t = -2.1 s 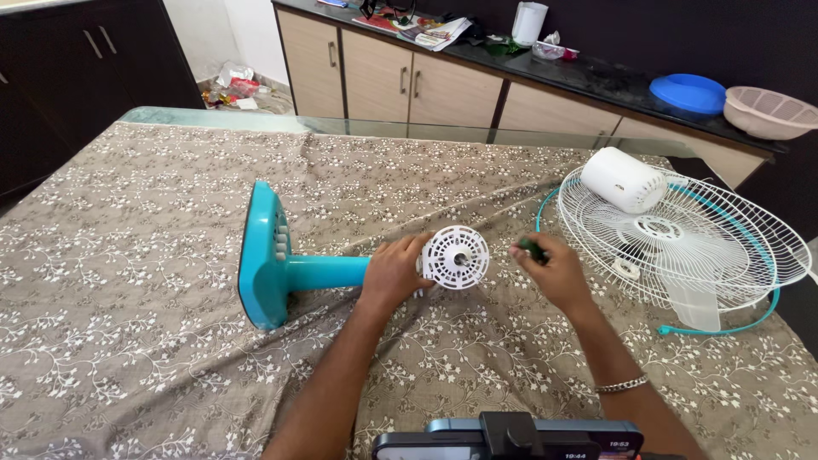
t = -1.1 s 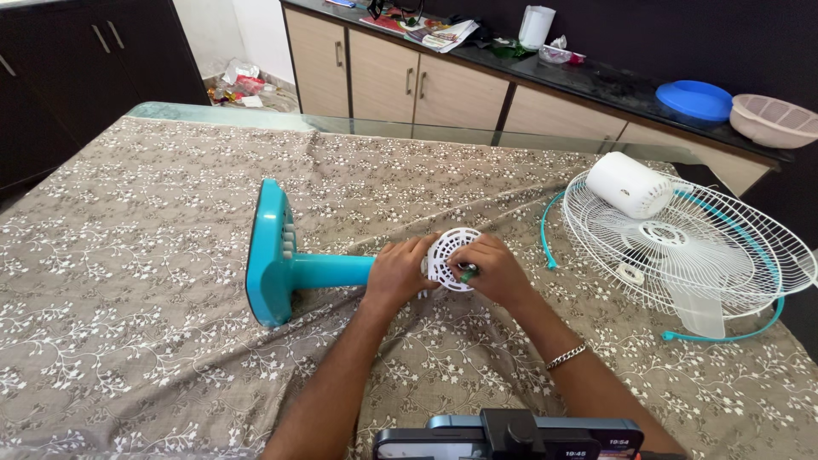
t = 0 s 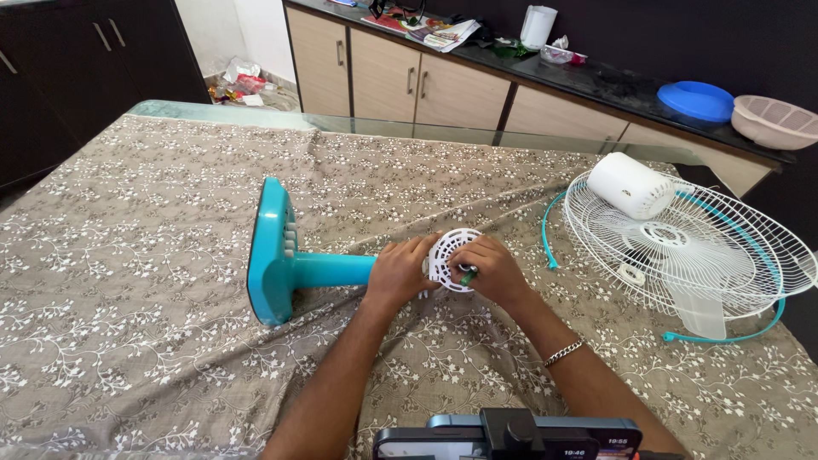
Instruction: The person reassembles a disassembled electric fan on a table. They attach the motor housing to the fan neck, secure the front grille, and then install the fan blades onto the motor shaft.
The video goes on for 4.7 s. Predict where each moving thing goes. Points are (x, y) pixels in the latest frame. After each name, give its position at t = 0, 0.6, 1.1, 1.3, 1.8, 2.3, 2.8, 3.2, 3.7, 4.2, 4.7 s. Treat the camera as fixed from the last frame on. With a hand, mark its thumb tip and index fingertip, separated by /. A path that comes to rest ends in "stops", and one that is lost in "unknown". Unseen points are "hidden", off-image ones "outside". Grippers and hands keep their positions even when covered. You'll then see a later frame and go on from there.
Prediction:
green-handled screwdriver: (467, 276) (468, 275) (468, 277) (471, 278) (472, 274) (469, 274) (471, 273) (491, 263) (507, 243) (470, 257) (477, 257)
right hand: (453, 270)/(456, 265) (455, 271)/(459, 264) (454, 270)/(458, 266) (453, 271)/(458, 267) (456, 267)/(455, 260) (454, 266)/(459, 260) (452, 269)/(455, 255) (481, 265)/(477, 251) (507, 240)/(499, 224) (460, 265)/(470, 239) (462, 259)/(471, 252)

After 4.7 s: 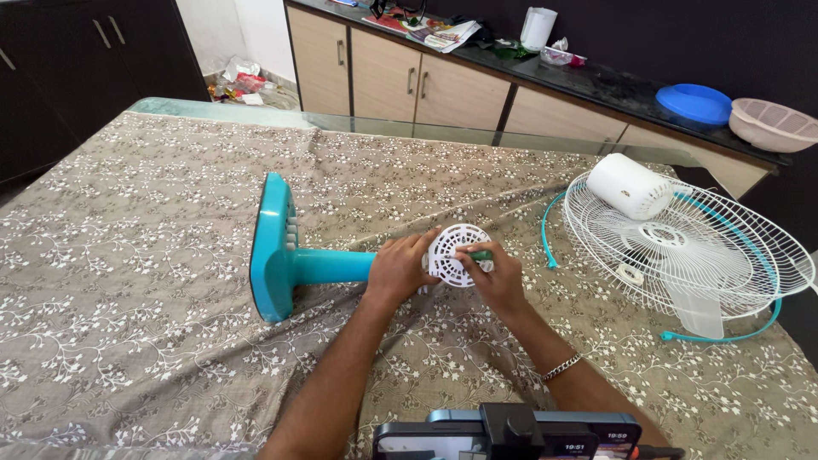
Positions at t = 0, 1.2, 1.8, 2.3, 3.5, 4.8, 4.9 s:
green-handled screwdriver: (476, 256) (464, 255) hidden hidden (459, 257) hidden hidden
right hand: (461, 258)/(470, 250) (458, 268)/(451, 247) (455, 267)/(451, 260) (454, 271)/(452, 263) (451, 273)/(450, 258) (449, 271)/(442, 261) (444, 275)/(441, 263)

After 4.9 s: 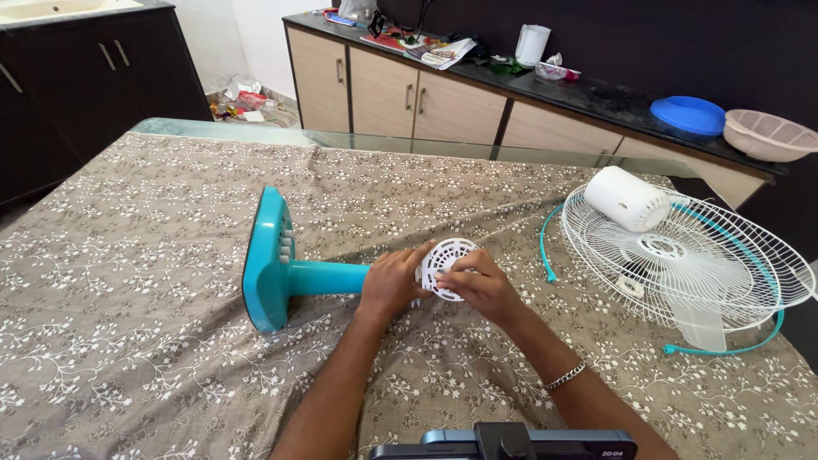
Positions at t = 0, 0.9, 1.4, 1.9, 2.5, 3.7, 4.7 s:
green-handled screwdriver: hidden hidden (458, 279) (531, 271) (549, 271) hidden hidden
left hand: (434, 295)/(432, 240) (433, 297)/(431, 242) (433, 296)/(431, 243) (433, 297)/(431, 247) (425, 301)/(426, 252) (436, 286)/(429, 259) (346, 269)/(347, 276)
right hand: (442, 289)/(438, 277) (452, 289)/(445, 274) (445, 292)/(443, 269) (542, 243)/(531, 239) (543, 279)/(549, 261) (526, 288)/(533, 280) (482, 256)/(485, 249)

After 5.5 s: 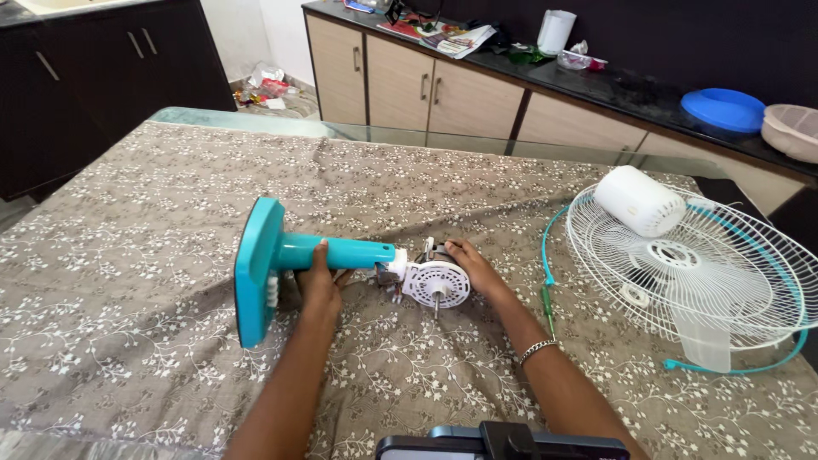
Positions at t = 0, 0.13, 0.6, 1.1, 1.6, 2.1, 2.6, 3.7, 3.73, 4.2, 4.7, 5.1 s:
teal fan stand with motor: (335, 253) (336, 248) (345, 234) stops
white cylindrical motor housing: (639, 202) (639, 202) (639, 202) (639, 202) (639, 202) (637, 196) (636, 195) (486, 262) (485, 263) (478, 244) (528, 239) (530, 245)
left hand: (325, 243)/(321, 244) (326, 237)/(327, 239) (337, 225)/(340, 227) (377, 244)/(374, 239) (377, 243)/(375, 237) (367, 231)/(375, 232) (366, 231)/(375, 233) (449, 253)/(423, 216) (450, 254)/(425, 217) (475, 299)/(458, 229) (394, 245)/(371, 242) (387, 263)/(386, 266)
right hand: (448, 243)/(443, 241) (451, 246)/(448, 245) (457, 252)/(461, 249) (464, 257)/(467, 251) (483, 239)/(489, 234) (609, 218)/(648, 170) (622, 232)/(669, 188) (518, 291)/(520, 235) (517, 291)/(519, 235) (526, 250)/(493, 238) (570, 242)/(539, 226) (568, 247)/(555, 239)

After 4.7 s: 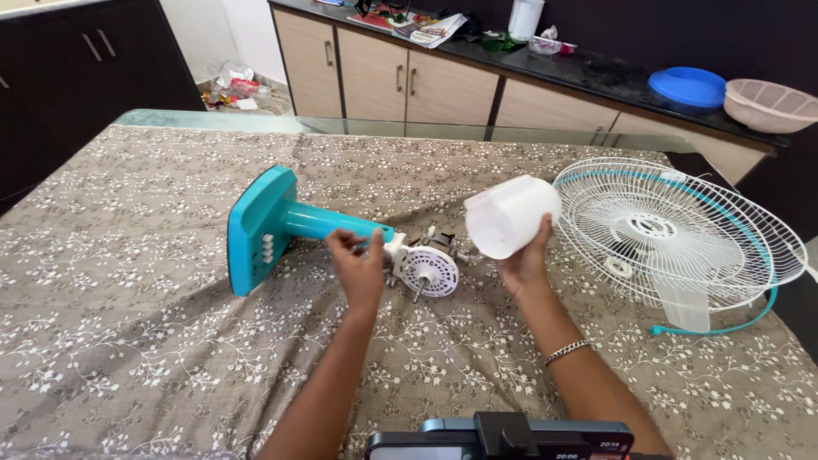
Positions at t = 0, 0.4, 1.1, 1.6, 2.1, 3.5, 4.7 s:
white cylindrical motor housing: (513, 216) (515, 223) (513, 230) (509, 234) (494, 243) (474, 229) (471, 238)
left hand: (380, 232)/(356, 231) (374, 252)/(373, 255) (411, 232)/(394, 238) (402, 233)/(386, 233) (398, 234)/(372, 225) (402, 250)/(379, 235) (409, 252)/(388, 236)
right hand: (554, 216)/(522, 203) (551, 222)/(538, 215) (544, 226)/(549, 226) (532, 228)/(556, 227) (516, 236)/(527, 237) (501, 223)/(505, 217) (490, 234)/(509, 225)

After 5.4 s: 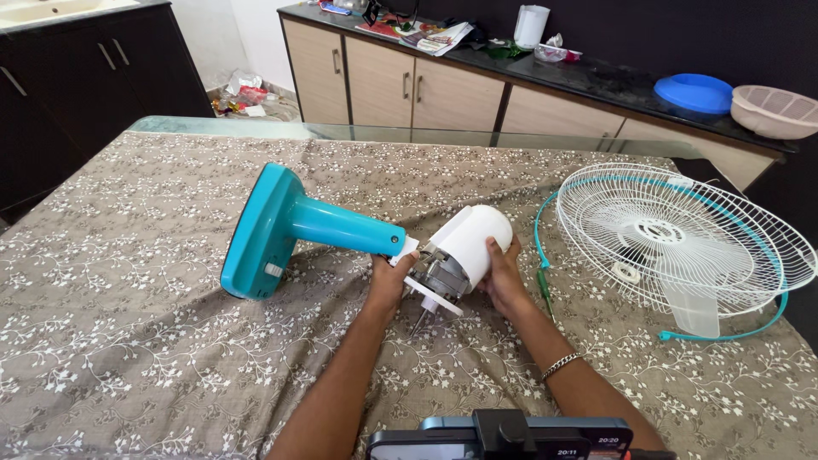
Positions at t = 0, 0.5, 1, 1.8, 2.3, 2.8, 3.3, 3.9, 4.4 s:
white cylindrical motor housing: (470, 244) (465, 250) (456, 255) (455, 259) (451, 263) (450, 268) (450, 268) (445, 274) (442, 266)
left hand: (414, 254)/(393, 238) (413, 252)/(394, 238) (402, 245)/(396, 235) (380, 237)/(389, 236) (376, 234)/(387, 238) (377, 235)/(387, 240) (381, 237)/(384, 239) (395, 239)/(394, 241) (389, 236)/(394, 237)
right hand: (490, 237)/(510, 230) (480, 243)/(507, 230) (472, 249)/(498, 228) (488, 240)/(493, 233) (488, 221)/(471, 222) (475, 239)/(460, 218) (479, 240)/(462, 218) (471, 238)/(450, 221) (471, 226)/(456, 217)

